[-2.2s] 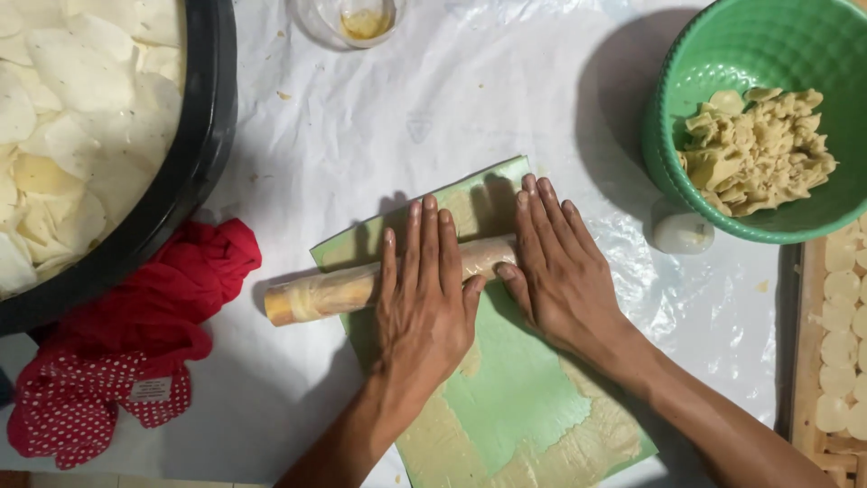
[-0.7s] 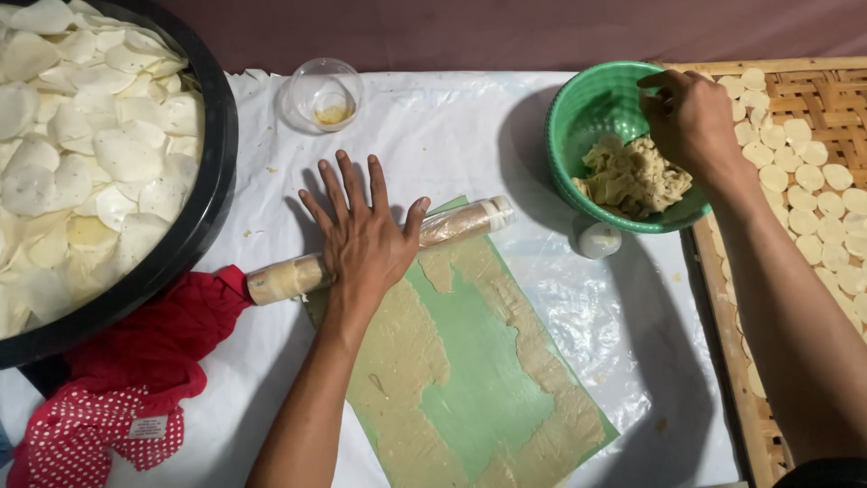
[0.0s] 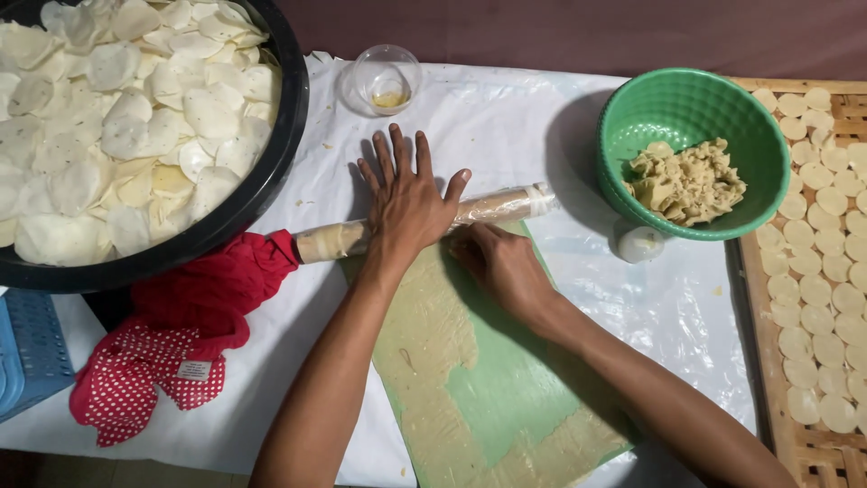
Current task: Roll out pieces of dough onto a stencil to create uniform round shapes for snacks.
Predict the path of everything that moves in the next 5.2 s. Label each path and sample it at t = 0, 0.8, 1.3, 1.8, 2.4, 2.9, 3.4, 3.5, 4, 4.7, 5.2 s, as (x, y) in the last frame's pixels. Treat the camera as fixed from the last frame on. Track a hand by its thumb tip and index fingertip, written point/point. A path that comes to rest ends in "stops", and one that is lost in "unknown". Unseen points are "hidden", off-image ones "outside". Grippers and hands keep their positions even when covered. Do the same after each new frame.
plastic-wrapped wooden rolling pin: (423, 221) (425, 231) (429, 256) (430, 251) (425, 241) (429, 264) (439, 271) (436, 255) (425, 249) (425, 235) (429, 232)
left hand: (464, 171)/(419, 137) (454, 194)/(429, 158) (465, 235)/(439, 197) (463, 231)/(443, 196) (436, 197)/(409, 167) (449, 248)/(423, 207) (471, 274)/(436, 231) (461, 248)/(430, 212) (451, 212)/(416, 180) (446, 192)/(411, 163) (449, 188)/(411, 159)
right hand: (455, 253)/(456, 245) (480, 201)/(481, 189) (473, 206)/(478, 160) (475, 209)/(480, 157) (474, 195)/(472, 136) (474, 230)/(473, 179) (479, 261)/(488, 210) (473, 235)/(479, 189) (578, 169)/(582, 143) (673, 129)/(684, 135) (635, 148)/(642, 168)

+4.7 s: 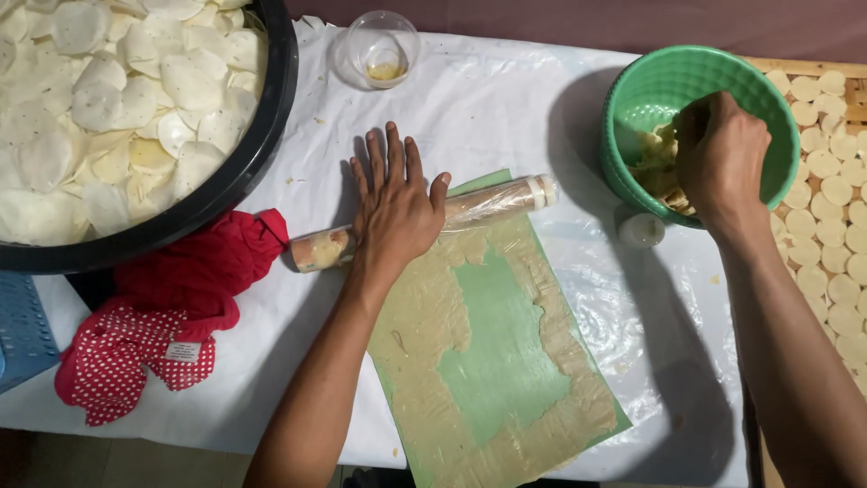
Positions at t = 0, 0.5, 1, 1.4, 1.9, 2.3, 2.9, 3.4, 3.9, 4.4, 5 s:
plastic-wrapped wooden rolling pin: (421, 222) (426, 218) (428, 214) (430, 217) (429, 236) (437, 239) (438, 239) (428, 229) (428, 218) (426, 215) (432, 209)
left hand: (445, 177)/(408, 144) (448, 173)/(409, 140) (451, 166)/(410, 134) (451, 174)/(417, 143) (453, 217)/(419, 180) (460, 220)/(425, 182) (466, 212)/(435, 169) (458, 197)/(428, 156) (461, 191)/(428, 153) (456, 183)/(425, 149) (461, 190)/(431, 154)
right hand: (692, 116)/(702, 123) (651, 136)/(656, 159) (449, 253)/(443, 241) (452, 260)/(449, 245) (451, 182)/(462, 134) (463, 188)/(462, 128) (580, 302)/(587, 260) (541, 465)/(549, 353) (685, 181)/(700, 174) (710, 180)/(725, 189) (693, 129)/(702, 151)

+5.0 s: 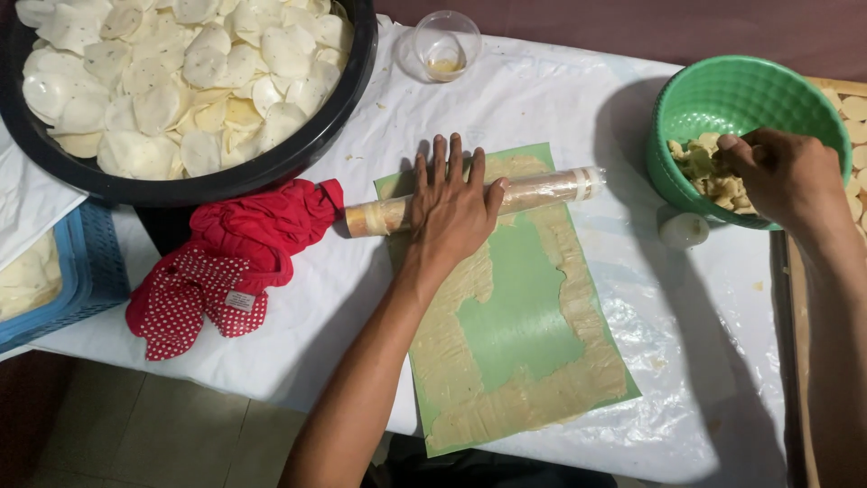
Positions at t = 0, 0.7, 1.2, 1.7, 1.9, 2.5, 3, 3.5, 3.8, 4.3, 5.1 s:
plastic-wrapped wooden rolling pin: (473, 201) (471, 204) (472, 203) (471, 205) (470, 203) (471, 203) (476, 218) (470, 234) (481, 249) (485, 234) (484, 266)
small pinch of dough: hidden hidden hidden (597, 236) (539, 229) (515, 228) (513, 240) (537, 275) stops
left hand: (503, 183)/(476, 150) (501, 183)/(475, 152) (500, 182)/(474, 151) (496, 171)/(470, 146) (497, 169)/(468, 143) (498, 167)/(471, 142) (503, 196)/(479, 162) (493, 184)/(458, 148) (507, 227)/(481, 187) (507, 196)/(478, 157) (513, 235)/(484, 185)
right hand: (727, 141)/(735, 163) (732, 179)/(734, 162) (753, 141)/(744, 169) (588, 226)/(590, 228) (550, 237)/(547, 217) (523, 237)/(518, 236) (529, 249)/(526, 237) (507, 158)/(527, 126) (518, 209)/(545, 155) (524, 179)/(546, 123) (521, 216)/(544, 159)

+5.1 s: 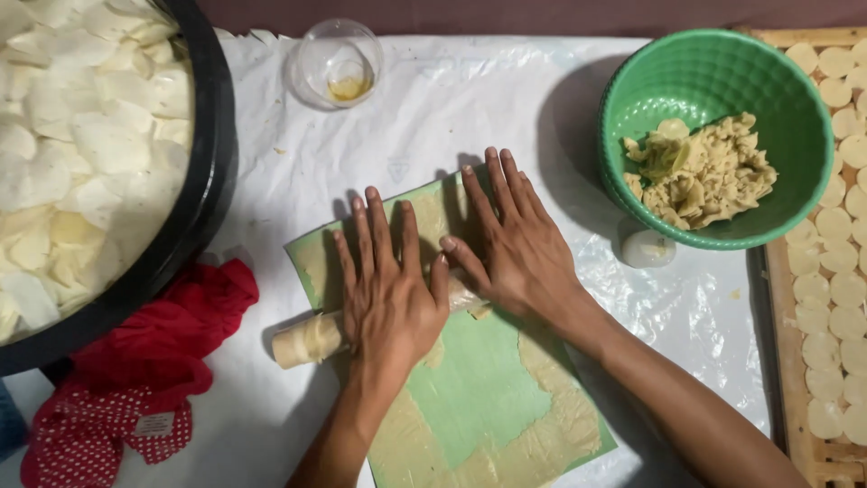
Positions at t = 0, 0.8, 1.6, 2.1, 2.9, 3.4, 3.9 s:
plastic-wrapped wooden rolling pin: (413, 304) (420, 335) (433, 281) (441, 278) (439, 275) stops
left hand: (443, 261)/(404, 205) (471, 323)/(425, 271) (473, 233)/(423, 182) (478, 230)/(426, 177) (472, 227)/(416, 177) stops
right hand: (446, 242)/(470, 166) (474, 317)/(493, 242) (680, 153)/(722, 99) (723, 145)/(732, 110) (720, 152)/(725, 167) (733, 171)/(724, 148) (745, 169)/(744, 183)

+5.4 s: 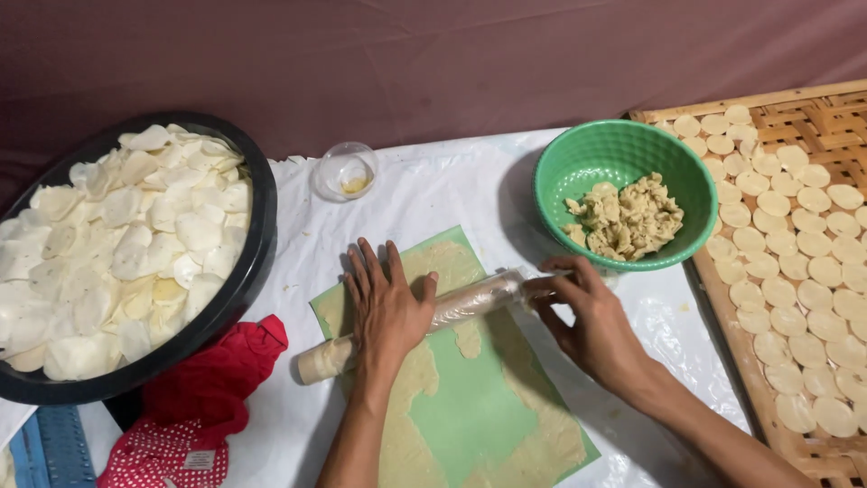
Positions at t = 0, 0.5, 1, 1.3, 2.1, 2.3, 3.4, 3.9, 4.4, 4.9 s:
plastic-wrapped wooden rolling pin: (413, 324) (414, 327) (403, 347) (407, 358) (418, 381) (436, 408) (366, 338) (383, 306) (389, 306) (393, 303)
green dough-covered stencil sheet: (452, 375) (452, 375) (452, 375) (452, 375) (452, 375) (452, 375) (507, 373) (528, 369) stops
small piece of dough: (531, 297) (475, 335) (476, 350) hidden hidden hidden hidden hidden hidden hidden
left hand: (434, 276)/(388, 245) (434, 279)/(389, 246) (434, 311)/(411, 280) (438, 321)/(409, 285) (469, 374)/(431, 331) (500, 448)/(460, 395) (381, 350)/(368, 304) (404, 319)/(409, 281) (439, 294)/(409, 275) (444, 288)/(401, 249)
right hand: (541, 307)/(530, 289) (484, 355)/(482, 353) (492, 344)/(490, 340) (446, 282)/(459, 244) (479, 342)/(482, 287) (514, 409)/(511, 350) (587, 473)/(560, 416) (605, 242)/(607, 210) (592, 232)/(602, 235) (595, 240)/(594, 227)

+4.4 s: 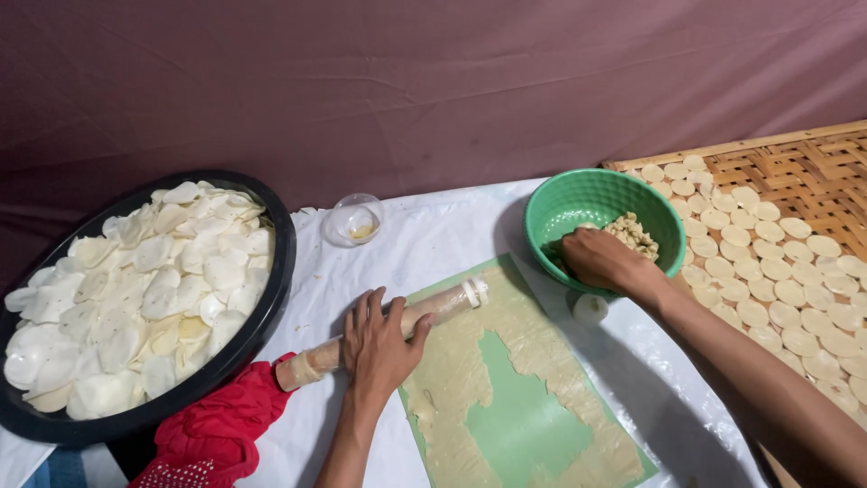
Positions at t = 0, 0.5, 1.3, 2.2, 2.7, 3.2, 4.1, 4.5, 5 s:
plastic-wrapped wooden rolling pin: (385, 332) (388, 329) (390, 328) (390, 327) (390, 326) (389, 325) (391, 328) (395, 333) (422, 320)
small lump of dough: hidden hidden hidden (555, 237) (560, 227) (489, 319) (487, 331) stops
left hand: (430, 318)/(402, 303) (435, 312)/(395, 280) (436, 312)/(396, 280) (436, 313)/(395, 280) (437, 310)/(395, 278) (437, 311)/(395, 278) (439, 314)/(398, 281) (431, 339)/(417, 307) (452, 329)/(450, 293)
right hand: (571, 261)/(581, 263) (571, 265)/(570, 254) (560, 242)/(566, 245) (561, 242)/(563, 226) (557, 228)/(564, 226) (500, 330)/(493, 317) (512, 337)/(502, 318) (533, 309)/(532, 300) (554, 282)/(548, 260)

